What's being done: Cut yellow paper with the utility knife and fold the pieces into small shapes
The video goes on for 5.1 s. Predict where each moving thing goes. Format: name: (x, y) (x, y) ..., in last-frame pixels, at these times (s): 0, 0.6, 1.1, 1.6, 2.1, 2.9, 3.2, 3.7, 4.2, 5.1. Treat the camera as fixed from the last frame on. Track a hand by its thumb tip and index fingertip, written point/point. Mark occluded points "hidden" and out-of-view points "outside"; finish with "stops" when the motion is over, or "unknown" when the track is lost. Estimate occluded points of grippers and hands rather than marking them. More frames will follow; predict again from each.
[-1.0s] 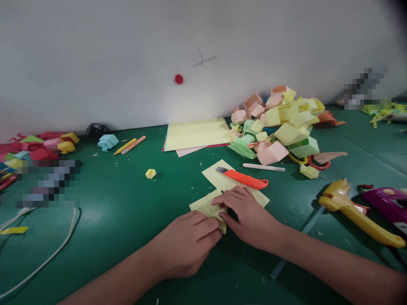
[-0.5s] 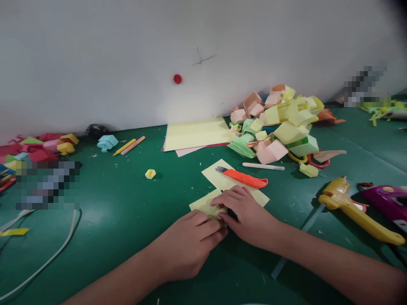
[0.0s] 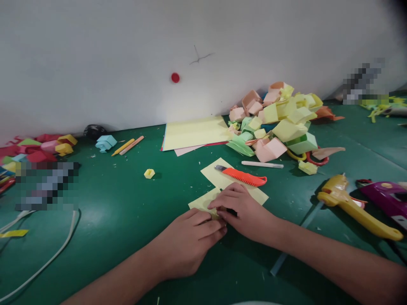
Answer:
small yellow origami paper: (208, 206) (210, 207) (210, 206) (210, 207) (214, 208) (219, 213) (220, 214) (222, 214) (220, 214) (218, 214)
left hand: (212, 240)/(228, 231) (211, 241)/(228, 232) (211, 240)/(228, 232) (209, 242)/(228, 232) (210, 243)/(225, 236) (206, 228)/(212, 228) (209, 234)/(218, 229) (212, 239)/(221, 230) (211, 238)/(222, 230) (210, 241)/(229, 235)
right hand: (221, 209)/(210, 209) (223, 208)/(214, 206) (221, 208)/(219, 211) (224, 210)/(218, 202) (233, 193)/(222, 191) (235, 222)/(233, 229) (233, 225)/(231, 229) (235, 234)/(236, 236) (226, 219)/(218, 222) (222, 213)/(212, 212)

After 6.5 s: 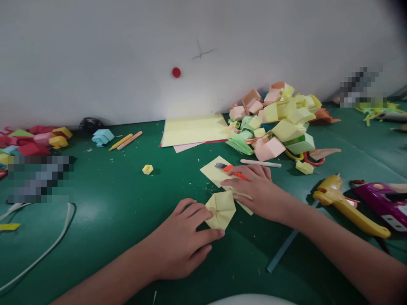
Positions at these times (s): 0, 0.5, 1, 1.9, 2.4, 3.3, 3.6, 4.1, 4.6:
small yellow origami paper: (220, 210) (220, 218) (220, 220) (216, 221) (216, 219) (215, 218) (217, 218) stops
left hand: (209, 244)/(224, 235) (209, 240)/(207, 235) (201, 221)/(211, 221) (214, 234)/(211, 228) (214, 233)/(212, 229) (211, 252)/(227, 245) (212, 252)/(226, 246) (211, 252)/(227, 247) (209, 249)/(222, 246)
right hand: (236, 194)/(222, 185) (239, 205)/(229, 211) (236, 227)/(229, 232) (222, 224)/(225, 229) (223, 218)/(223, 222) (222, 219)/(222, 221) (224, 229)/(222, 221) (240, 220)/(223, 215) (241, 222)/(225, 215)

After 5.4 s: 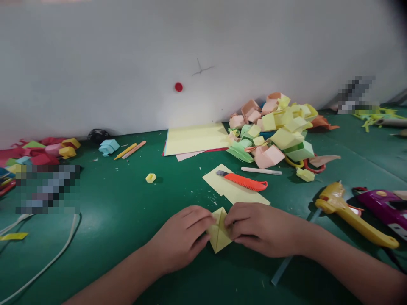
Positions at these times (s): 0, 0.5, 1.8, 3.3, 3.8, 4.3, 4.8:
small yellow origami paper: (219, 230) (219, 230) (217, 229) (213, 219) (214, 214) (216, 216) (217, 216)
left hand: (210, 234)/(217, 224) (210, 235)/(217, 229) (214, 242)/(210, 235) (210, 234)/(210, 235) (203, 218)/(209, 213) (206, 219)/(212, 217) (207, 220)/(211, 218)
right hand: (235, 238)/(236, 246) (235, 237)/(234, 246) (235, 234)/(220, 232) (225, 225)/(222, 226) (226, 212)/(230, 219) (226, 216)/(233, 220) (225, 216)/(232, 221)

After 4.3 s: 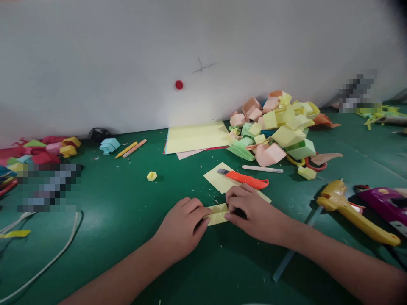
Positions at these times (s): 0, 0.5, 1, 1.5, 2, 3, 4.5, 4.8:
small yellow origami paper: (218, 214) (218, 214) (217, 216) (217, 216) (217, 216) (218, 221) (218, 230) (215, 236)
left hand: (207, 217)/(213, 215) (208, 218)/(212, 215) (208, 223)/(210, 223) (211, 226)/(212, 227) (212, 228)/(212, 229) (210, 218)/(212, 223) (220, 274)/(218, 235) (199, 276)/(210, 252)
right hand: (227, 214)/(234, 218) (226, 214)/(233, 219) (229, 216)/(231, 214) (229, 224)/(229, 225) (229, 222)/(231, 227) (226, 215)/(225, 220) (232, 275)/(220, 231) (239, 281)/(220, 234)

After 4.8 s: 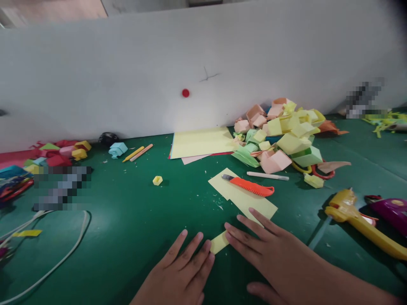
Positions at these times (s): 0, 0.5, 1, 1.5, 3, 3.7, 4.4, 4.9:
small yellow origami paper: (219, 242) (210, 200) (201, 191) (199, 189) (206, 197) (210, 202) (212, 198) (210, 198)
left hand: (204, 284)/(215, 259) (208, 198)/(203, 203) (202, 192)/(201, 190) (200, 188)/(200, 189) (198, 195)/(207, 195) (202, 212)/(205, 207) (202, 202)/(203, 208) (200, 199)/(200, 204)
right hand: (245, 291)/(225, 241) (212, 242)/(210, 200) (205, 227)/(204, 191) (204, 227)/(202, 189) (219, 195)/(214, 199) (220, 219)/(211, 206) (221, 201)/(221, 207) (220, 198)/(224, 202)

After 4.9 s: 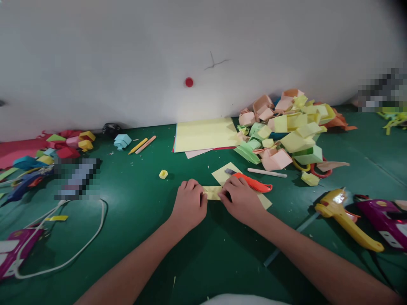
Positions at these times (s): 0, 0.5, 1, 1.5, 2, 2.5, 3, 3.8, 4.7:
left hand: (204, 194)/(203, 198) (205, 197)/(204, 199) (204, 202)/(208, 203) (204, 202)/(204, 206) (206, 195)/(206, 186) (205, 197)/(208, 201) (206, 210)/(215, 201) (200, 210)/(211, 202) (201, 198)/(207, 195)
right hand: (222, 193)/(225, 196) (220, 193)/(223, 192) (223, 199)/(215, 201) (225, 198)/(215, 200) (220, 193)/(216, 183) (222, 193)/(219, 196) (230, 208)/(213, 200) (235, 207)/(216, 199) (219, 200)/(213, 199)

